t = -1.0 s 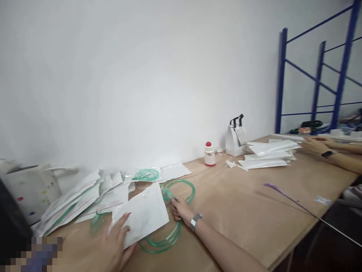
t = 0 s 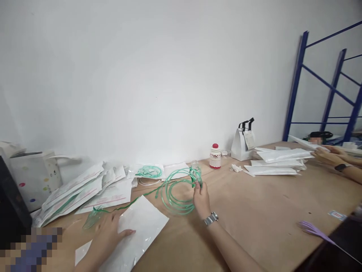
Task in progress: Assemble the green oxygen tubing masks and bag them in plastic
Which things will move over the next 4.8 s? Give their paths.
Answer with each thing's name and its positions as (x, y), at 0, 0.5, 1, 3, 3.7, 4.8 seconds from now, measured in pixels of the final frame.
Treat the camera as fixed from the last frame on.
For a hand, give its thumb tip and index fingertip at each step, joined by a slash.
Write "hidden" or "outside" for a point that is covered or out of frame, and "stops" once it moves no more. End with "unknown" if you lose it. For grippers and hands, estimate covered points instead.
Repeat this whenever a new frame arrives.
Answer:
green oxygen mask with attached tubing: (181, 189) (182, 188) (177, 183) (169, 233) (165, 248) (163, 252)
clear and white plastic pouch: (129, 234) (141, 232) hidden (136, 252) (149, 256) (154, 256)
left hand: (131, 224)/(126, 210) (132, 217)/(131, 212) unknown
right hand: (196, 182)/(193, 185) (192, 189)/(192, 191) (193, 183)/(191, 188) (184, 214)/(180, 219) (172, 217)/(167, 221) (164, 217)/(161, 221)

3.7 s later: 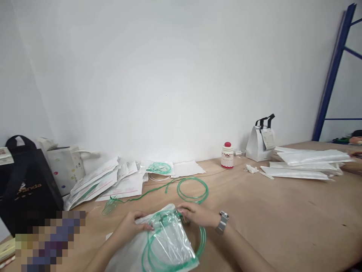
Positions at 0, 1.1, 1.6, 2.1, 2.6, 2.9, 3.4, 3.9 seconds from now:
green oxygen mask with attached tubing: (173, 240) (171, 244) (168, 242) (168, 244) (165, 246) (163, 247) (156, 242) (158, 242)
left hand: (152, 226)/(152, 223) (158, 237)/(158, 230) (157, 237)/(155, 228) (154, 242)/(157, 227) (158, 236)/(159, 224) (157, 235)/(156, 223) (155, 229)/(157, 216) (155, 208)/(152, 224)
right hand: (179, 212)/(175, 216) (172, 211)/(170, 215) (173, 219)/(170, 218) (181, 227)/(176, 225) (167, 224)/(164, 224) (173, 221)/(170, 221) (169, 218)/(166, 219) (171, 219)/(168, 220)

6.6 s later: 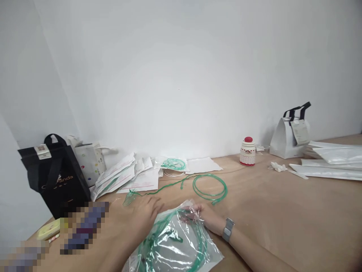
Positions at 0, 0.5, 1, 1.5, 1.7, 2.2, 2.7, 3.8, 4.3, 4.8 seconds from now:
green oxygen mask with attached tubing: (173, 243) (177, 242) (171, 221) (223, 175) (242, 176) stops
clear and white plastic pouch: (173, 243) (177, 242) (170, 225) (225, 175) (243, 176) stops
coil of green tubing: (210, 187) (210, 187) (210, 187) (210, 187) (210, 187) (210, 187) (194, 196) (203, 216) (199, 210) (199, 210)
clear green oxygen mask: (130, 198) (130, 198) (130, 198) (130, 198) (130, 198) (130, 198) (130, 198) (171, 205) (144, 200) (157, 200)
green elastic strap: (163, 187) (163, 187) (163, 187) (163, 187) (163, 187) (160, 187) (162, 203) (178, 201) (170, 199) (171, 204)
left hand: (162, 206)/(163, 207) (169, 214)/(171, 223) (158, 200)/(160, 202) (155, 201)/(155, 200) (156, 204)/(158, 203) (156, 207)/(158, 204) (158, 207)/(161, 205) (162, 206)/(162, 201) (136, 199)/(140, 197) (146, 201)/(151, 198)
right hand: (186, 214)/(182, 214) (185, 218)/(181, 217) (198, 191)/(192, 190) (224, 174)/(218, 173) (213, 182)/(209, 181) (178, 189)/(177, 187) (191, 204)/(190, 199) (183, 214)/(181, 197) (187, 202)/(189, 220) (184, 206)/(183, 208)

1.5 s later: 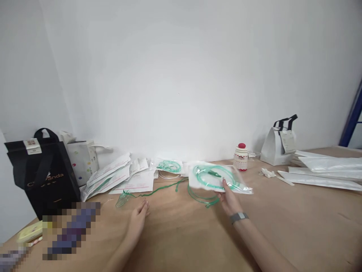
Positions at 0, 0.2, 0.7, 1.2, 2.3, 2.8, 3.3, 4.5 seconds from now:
green oxygen mask with attached tubing: (216, 178) (234, 180) stops
clear and white plastic pouch: (218, 178) (235, 180) stops
coil of green tubing: (204, 193) (204, 193) (204, 193) (189, 199) (197, 218) (194, 213) stops
clear green oxygen mask: (123, 200) (123, 200) (123, 200) (123, 200) (165, 206) (138, 201) (152, 202) (159, 210)
green elastic strap: (157, 190) (157, 190) (156, 189) (158, 204) (173, 204) (165, 202) (167, 206) (177, 202)
left hand: (149, 202)/(150, 202) (150, 205)/(152, 205) (151, 208)/(152, 206) (152, 208)/(155, 207) (156, 208)/(156, 203) (130, 200)/(134, 198) (141, 202)/(146, 200) (155, 208)/(159, 212)
right hand: (219, 178)/(213, 176) (208, 185)/(204, 184) (173, 191)/(172, 189) (186, 206)/(184, 201) (178, 216)/(176, 199) (182, 203)/(183, 222) (179, 208)/(178, 210) (180, 211)/(178, 216)

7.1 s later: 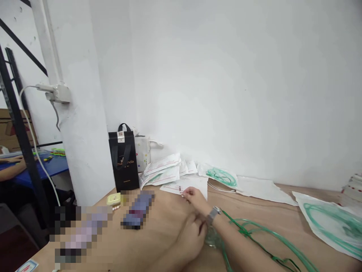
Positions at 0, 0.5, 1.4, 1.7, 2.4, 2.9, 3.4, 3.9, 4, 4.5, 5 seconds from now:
clear green oxygen mask: (213, 237) (219, 236) (200, 229) (204, 225) (215, 236) (207, 227) (213, 231) (223, 242) (227, 244) (233, 253) (235, 259)
green elastic strap: (248, 235) (248, 235) (240, 227) (262, 247) (266, 262) (261, 266) (270, 256) outside outside outside (289, 269)
small white stick: (184, 193) (286, 227) hidden hidden hidden hidden hidden hidden hidden hidden hidden
left hand: (207, 223)/(211, 217) (225, 240)/(223, 225) (196, 209)/(205, 216) (201, 217)/(203, 209) (220, 234)/(216, 221) (209, 232)/(209, 217) (211, 227)/(212, 224) (221, 237)/(225, 234) (222, 239)/(228, 237) (231, 242)/(235, 243) (236, 247)/(243, 251)
right hand: (182, 192)/(182, 194) (281, 228)/(270, 223) (261, 234)/(255, 232) (260, 227)/(261, 232) (262, 244)/(255, 230) (254, 244)/(259, 247) (242, 252)/(242, 251) (250, 237)/(245, 238) (248, 239)/(245, 241) (251, 236)/(249, 243) (244, 241)/(246, 249)

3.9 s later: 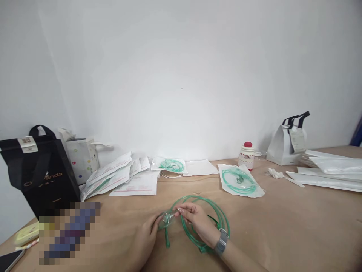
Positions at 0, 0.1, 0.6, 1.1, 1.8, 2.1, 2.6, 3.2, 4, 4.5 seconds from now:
clear green oxygen mask: (166, 220) (167, 221) (170, 225) (171, 229) (175, 231) (177, 237) (180, 233) (177, 230) (174, 205) (167, 220)
green elastic strap: (210, 219) (211, 218) (210, 218) (207, 218) (204, 216) (204, 217) (204, 218) (203, 218) (179, 199) (171, 214)
left hand: (161, 217)/(166, 213) (162, 218)/(167, 214) (167, 217)/(173, 217) (171, 220)/(177, 220) (173, 227)/(181, 225) (173, 227)/(181, 224) (173, 223)/(176, 231) (169, 221)/(175, 224) (167, 215)/(166, 229) (164, 216)/(169, 210)
right hand: (178, 208)/(177, 209) (176, 210)/(177, 212) (177, 207)/(179, 212) (173, 213)/(177, 218) (174, 213)/(174, 207) (176, 215)/(172, 208) (176, 215)/(173, 205) (178, 208)/(174, 202) (183, 204)/(180, 210) (174, 221)/(175, 220)

